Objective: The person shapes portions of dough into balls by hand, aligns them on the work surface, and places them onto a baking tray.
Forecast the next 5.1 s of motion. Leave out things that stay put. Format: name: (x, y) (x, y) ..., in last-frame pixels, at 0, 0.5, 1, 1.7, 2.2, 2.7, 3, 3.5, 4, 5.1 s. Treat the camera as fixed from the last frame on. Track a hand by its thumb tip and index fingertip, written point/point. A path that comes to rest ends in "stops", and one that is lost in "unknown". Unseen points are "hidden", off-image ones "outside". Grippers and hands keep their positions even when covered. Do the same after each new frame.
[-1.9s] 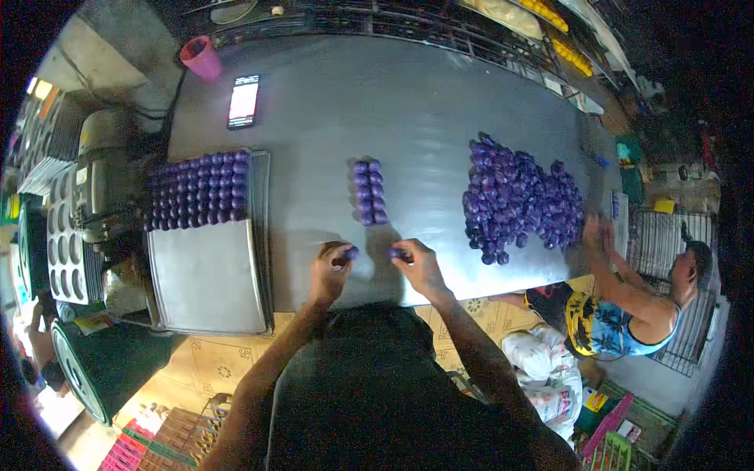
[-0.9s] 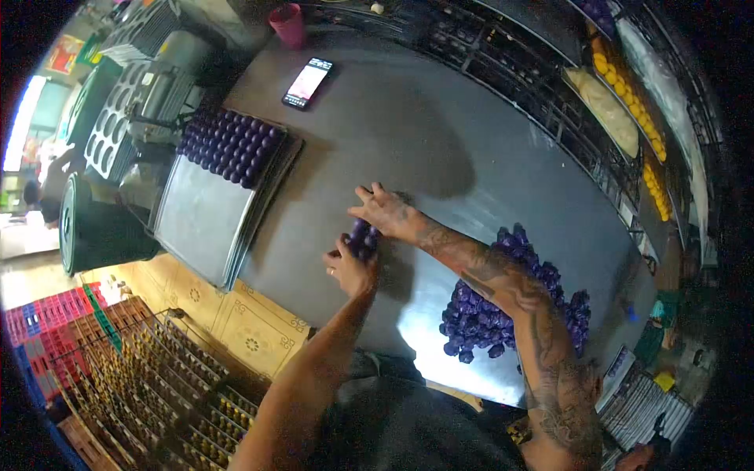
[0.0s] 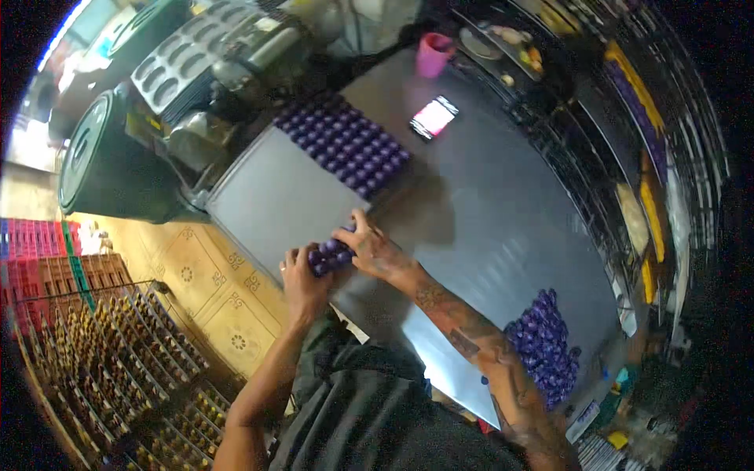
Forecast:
double row of purple dough balls: (331, 253) (258, 151) stops
purple dough ball: hidden hidden hidden hidden (480, 274) (412, 339) hidden hidden hidden hidden
left hand: (329, 270)/(314, 245) (253, 165)/(238, 147) (250, 174)/(235, 150) (541, 304)/(546, 297) (472, 276)/(473, 262) (410, 334)/(414, 330) (360, 299)/(366, 289) (397, 275)/(402, 259) (421, 255)/(422, 246) (470, 228)/(477, 220)
right hand: (354, 254)/(336, 234) (270, 140)/(252, 134) (347, 230)/(351, 211) (556, 322)/(561, 314) (568, 304)/(569, 301) (442, 327)/(448, 320) (464, 365)/(486, 361) (454, 347)/(462, 338) (477, 311)/(476, 309) (496, 277)/(496, 275)

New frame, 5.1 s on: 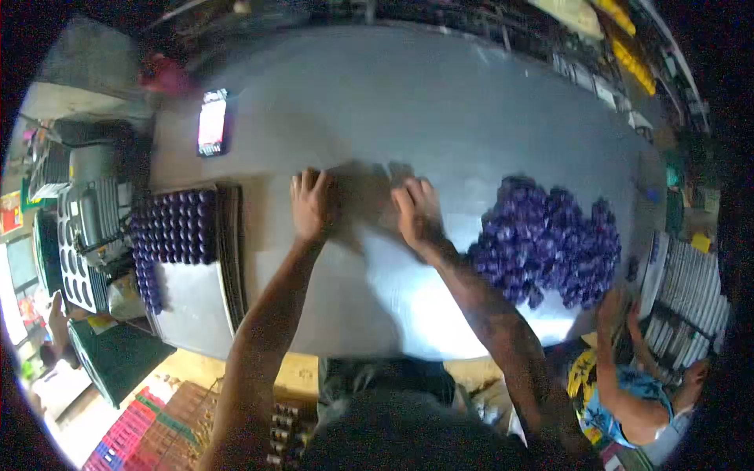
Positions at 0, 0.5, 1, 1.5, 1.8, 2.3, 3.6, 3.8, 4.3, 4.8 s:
purple dough ball: hidden hidden (339, 201) (353, 215) (363, 208) stops
purple dough ball: hidden hidden (407, 221) (368, 211) (378, 209) stops
purple dough ball: hidden hidden hidden hidden hidden (313, 314) hidden hidden hidden (330, 189)
left hand: (326, 190)/(326, 175) (345, 222)/(347, 207) (338, 204)/(337, 186) (349, 222)/(360, 204) (397, 245)/(391, 223) (313, 316)/(308, 300) (294, 215)/(286, 199) (309, 228)/(299, 210) (313, 188)/(315, 165) (328, 190)/(327, 178)
right hand: (401, 216)/(399, 214) (390, 229)/(389, 219) (410, 224)/(412, 204) (375, 217)/(370, 199) (478, 252)/(485, 232) (475, 331)/(475, 320) (424, 223)/(424, 216) (412, 231)/(412, 223) (405, 181)/(400, 165) (416, 188)/(422, 169)

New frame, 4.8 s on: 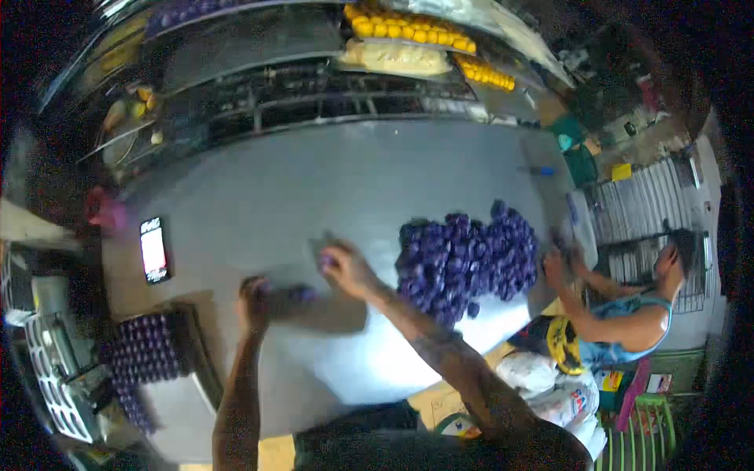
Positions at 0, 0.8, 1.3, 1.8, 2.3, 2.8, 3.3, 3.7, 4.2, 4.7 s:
purple dough ball: (265, 287) (298, 308) stops
purple dough ball: (326, 260) (311, 304) stops
purple dough ball: hidden hidden (403, 267) hidden hidden hidden hidden (267, 287) (296, 325) (302, 321)
purple dough ball: hidden hidden (448, 248) hidden hidden hidden hidden (334, 259) (311, 319) (315, 318)
left hand: (263, 288)/(260, 279) (309, 320)/(301, 309) (401, 272)/(397, 263) (263, 404)/(256, 388) (258, 353)/(249, 342) (260, 329)/(247, 314) (254, 280)/(243, 263) (262, 284)/(255, 270) (303, 334)/(294, 320) (423, 262)/(421, 254)
right hand: (329, 265)/(329, 249) (355, 311)/(352, 295) (452, 255)/(446, 251) (393, 369)/(387, 361) (374, 333)/(369, 324) (360, 294)/(353, 290) (333, 257)/(324, 251) (332, 260)/(333, 243) (318, 330)/(311, 314) (449, 253)/(454, 241)

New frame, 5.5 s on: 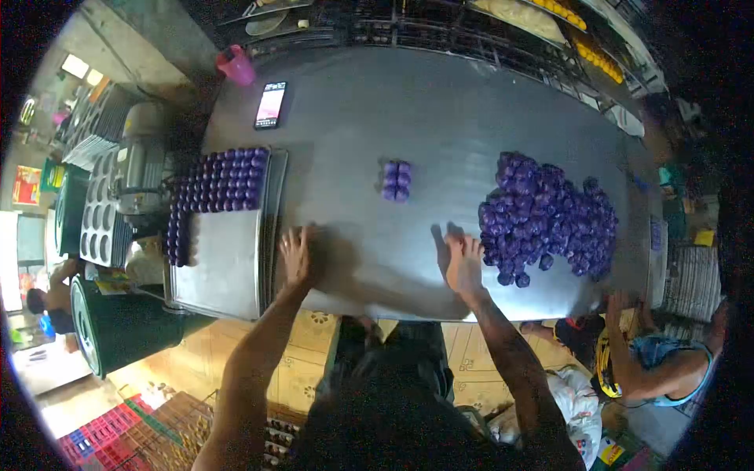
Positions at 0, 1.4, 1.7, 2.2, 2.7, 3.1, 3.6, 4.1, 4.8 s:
purple dough ball: hidden hidden hidden (360, 142) (384, 206) stops
purple dough ball: hidden hidden hidden (423, 135) (400, 208) stops
purple dough ball: hidden hidden hidden hidden hidden hidden (503, 196) (390, 228) hidden
purple dough ball: hidden hidden hidden hidden hidden hidden (538, 171) (499, 274) hidden
left hand: (314, 254)/(303, 236) (342, 164)/(336, 147) (355, 162)/(353, 146) (359, 142)/(358, 127) (382, 217)/(381, 202) (422, 221)/(414, 211) (503, 193)/(505, 183) (389, 227)/(381, 213) (329, 221)/(327, 206)
right hand: (452, 258)/(450, 247) (438, 161)/(437, 161) (429, 158)/(425, 154) (421, 137)/(422, 122) (401, 220)/(403, 207) (487, 207)/(486, 193) (543, 173)/(539, 162) (496, 266)/(498, 259) (454, 233)/(452, 223)

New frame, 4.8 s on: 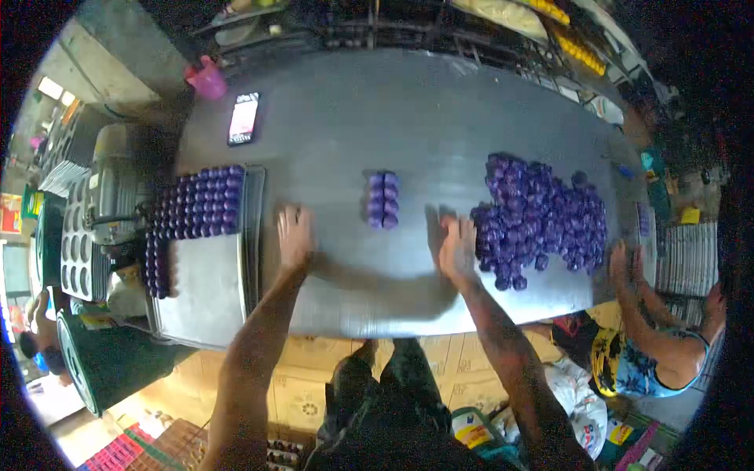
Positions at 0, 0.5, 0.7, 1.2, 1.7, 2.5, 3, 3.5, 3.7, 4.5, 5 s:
purple dough ball: hidden hidden hidden hidden (344, 198) (373, 233) stops
purple dough ball: hidden hidden hidden hidden (416, 197) (388, 234) stops
purple dough ball: hidden hidden hidden hidden hidden hidden (481, 225) (424, 287) (406, 304) hidden hidden
purple dough ball: hidden hidden hidden hidden hidden hidden (506, 224) (445, 281) (420, 293) hidden hidden
left hand: (314, 241)/(310, 225) (331, 217)/(333, 200) (322, 193)/(323, 175) (353, 138)/(349, 124) (351, 206)/(351, 189) (445, 240)/(443, 226) (481, 231)/(479, 213) (439, 296)/(429, 277) (419, 318)/(415, 294) (301, 305)/(293, 292) (310, 245)/(306, 226)
right hand: (448, 243)/(444, 233) (429, 205)/(423, 200) (428, 176)/(424, 171) (404, 141)/(399, 135) (413, 202)/(413, 189) (501, 211)/(498, 198) (510, 229)/(508, 219) (440, 285)/(441, 269) (415, 302)/(418, 282) (449, 305)/(448, 292) (430, 229)/(426, 219)

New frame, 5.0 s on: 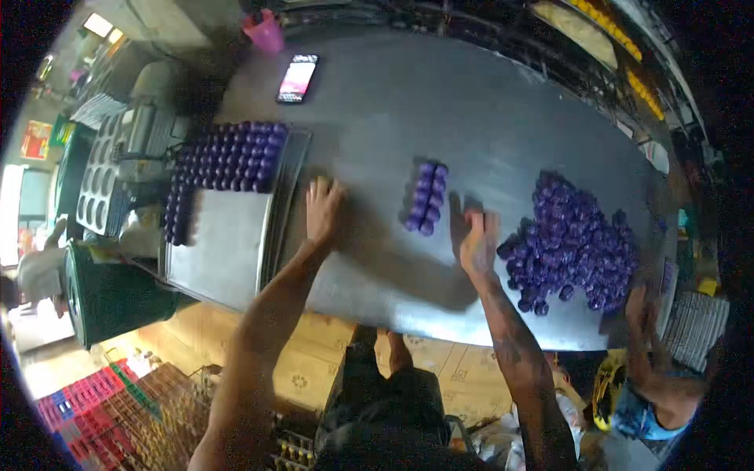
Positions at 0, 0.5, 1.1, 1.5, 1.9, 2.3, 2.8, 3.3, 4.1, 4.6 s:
double row of purple dough balls: hidden hidden hidden hidden hidden (429, 198) (427, 205) (350, 236) (173, 222) (196, 206)
purple dough ball: hidden hidden hidden (386, 152) (393, 247) (408, 235) hidden hidden hidden hidden
purple dough ball: hidden hidden hidden (472, 151) (430, 261) (424, 239) hidden hidden hidden hidden
left hand: (343, 221)/(343, 201) (368, 187)/(370, 173) (391, 145)/(393, 126) (383, 158)/(388, 139) (393, 251)/(394, 233) (405, 244)/(402, 229) (442, 231)/(406, 208) (355, 253)/(330, 230) (185, 239)/(162, 223) (211, 216)/(199, 196)
right hand: (471, 232)/(469, 221) (471, 213)/(469, 206) (472, 141)/(466, 131) (474, 150)/(476, 137) (426, 262)/(430, 248) (429, 250)/(428, 227) (439, 186)/(415, 184) (372, 238)/(349, 215) (183, 209)/(169, 202) (337, 413)/(246, 363)

